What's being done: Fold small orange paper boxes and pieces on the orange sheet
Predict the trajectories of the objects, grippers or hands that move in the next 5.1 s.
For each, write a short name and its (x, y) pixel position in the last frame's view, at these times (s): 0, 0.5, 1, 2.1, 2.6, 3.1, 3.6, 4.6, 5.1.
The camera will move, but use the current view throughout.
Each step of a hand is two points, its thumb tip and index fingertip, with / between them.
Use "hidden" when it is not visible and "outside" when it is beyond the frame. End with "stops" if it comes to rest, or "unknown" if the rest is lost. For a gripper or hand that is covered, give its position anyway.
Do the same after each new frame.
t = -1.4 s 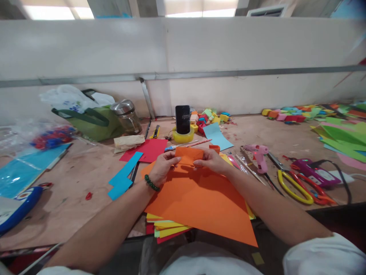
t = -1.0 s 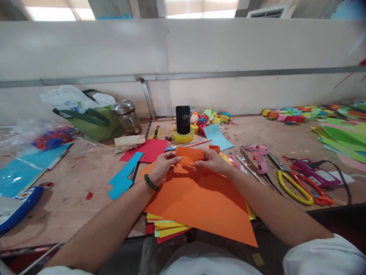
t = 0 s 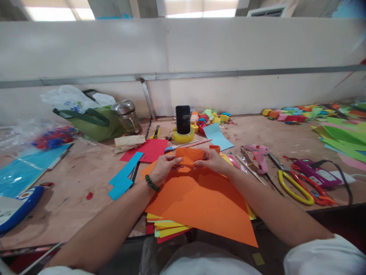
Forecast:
small folded orange paper: (190, 157) (190, 157) (189, 159) (190, 162) (192, 160) (191, 162) (191, 171) (191, 156) (191, 162)
left hand: (186, 159)/(185, 158) (187, 160)/(184, 159) (183, 159)/(181, 159) (194, 166)/(194, 166) (192, 164)/(192, 167) (193, 163)/(192, 168) (195, 166)/(185, 175) (188, 158)/(182, 161) (196, 170)/(193, 175)
right hand: (193, 165)/(188, 154) (193, 165)/(189, 159) (196, 161)/(190, 158) (191, 171)/(184, 161) (193, 167)/(186, 158) (192, 169)/(188, 165) (191, 180)/(194, 182) (195, 159)/(195, 160) (196, 160)/(195, 163)

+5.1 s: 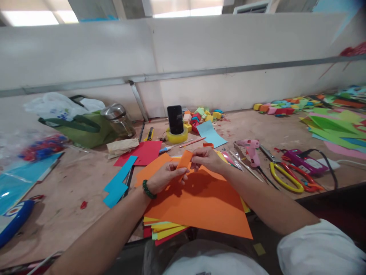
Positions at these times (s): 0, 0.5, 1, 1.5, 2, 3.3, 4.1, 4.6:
small folded orange paper: (184, 162) (183, 162) (182, 165) (181, 165) (181, 165) (187, 171) (187, 170) (190, 171)
left hand: (189, 170)/(188, 174) (190, 169)/(186, 176) (189, 166)/(189, 172) (188, 166)/(187, 173) (188, 167)/(188, 173) (196, 174)/(191, 183) (191, 166)/(185, 178) (182, 174)/(181, 172)
right hand: (189, 160)/(189, 163) (193, 142)/(193, 154) (184, 160)/(188, 163) (185, 159)/(188, 165) (185, 159)/(189, 166) (181, 164)/(187, 169) (187, 157)/(193, 161) (195, 166)/(200, 166)

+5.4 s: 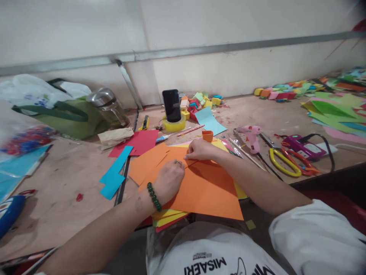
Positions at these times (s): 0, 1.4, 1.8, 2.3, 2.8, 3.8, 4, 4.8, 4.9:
left hand: (176, 172)/(181, 173) (174, 175)/(179, 178) (176, 175)/(179, 178) (175, 176)/(179, 179) (175, 177)/(180, 178) (180, 178)/(181, 173) (179, 180)/(183, 175) (173, 178)/(178, 177) (172, 179)/(177, 178)
right hand: (185, 158)/(193, 159) (192, 152)/(193, 151) (188, 156)/(189, 156) (180, 160)/(182, 160) (191, 156)/(193, 155) (185, 158)/(187, 158) (187, 157)/(191, 158) (194, 152)/(193, 151) (190, 154)/(190, 151)

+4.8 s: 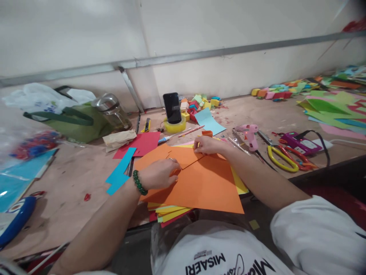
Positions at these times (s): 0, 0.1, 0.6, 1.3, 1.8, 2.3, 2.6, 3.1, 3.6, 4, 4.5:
small folded orange paper: (189, 160) (189, 159) (191, 158) (188, 162) (180, 151) (191, 162) (192, 158) (194, 159) (192, 158) (192, 158) (188, 156)
left hand: (175, 176)/(180, 175) (175, 177)/(180, 176) (178, 174)/(182, 173) (179, 172)/(182, 174) (181, 149)/(176, 157) (188, 171)/(193, 171) (193, 184)/(197, 178) (194, 184)/(196, 182) (189, 171)/(189, 173) (189, 172)/(187, 178) (185, 169)/(186, 156)
right hand: (195, 151)/(194, 150) (191, 154)/(191, 151) (200, 153)/(199, 149) (196, 161)/(195, 154) (182, 159)/(189, 156) (192, 158)/(191, 149) (197, 164)/(192, 152) (194, 150)/(192, 150) (192, 158)/(190, 152) (192, 147)/(192, 149) (193, 156)/(190, 150)

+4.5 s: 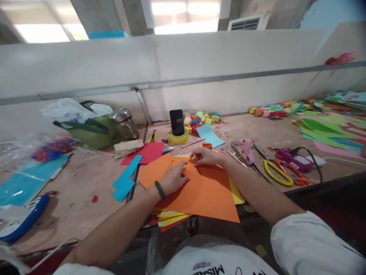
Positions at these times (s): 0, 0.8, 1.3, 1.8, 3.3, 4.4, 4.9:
small folded orange paper: (190, 166) (186, 165) (184, 161) (185, 162) (188, 165) stops
left hand: (186, 177)/(188, 166) (185, 162)/(181, 159) (182, 158)/(182, 150) (181, 161)/(182, 162) (184, 166)/(188, 154) (180, 180)/(185, 182) (181, 168)/(181, 164)
right hand: (194, 166)/(192, 160) (186, 160)/(191, 159) (186, 156)/(188, 150) (189, 151)/(191, 146) (198, 169)/(195, 173) (202, 168)/(196, 156) (198, 163)/(195, 164)

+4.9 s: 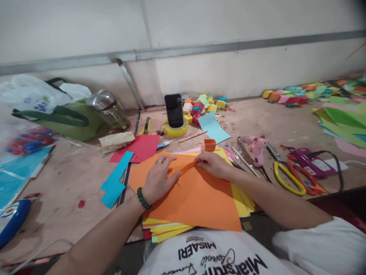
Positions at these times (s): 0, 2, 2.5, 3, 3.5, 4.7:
small folded orange paper: (186, 167) (185, 165) (183, 167) (186, 169) (183, 180) (187, 174)
left hand: (177, 171)/(178, 166) (173, 175)/(176, 178) (169, 174)/(174, 176) (182, 178)/(182, 177) (186, 172)/(178, 181) (180, 174)/(182, 157)

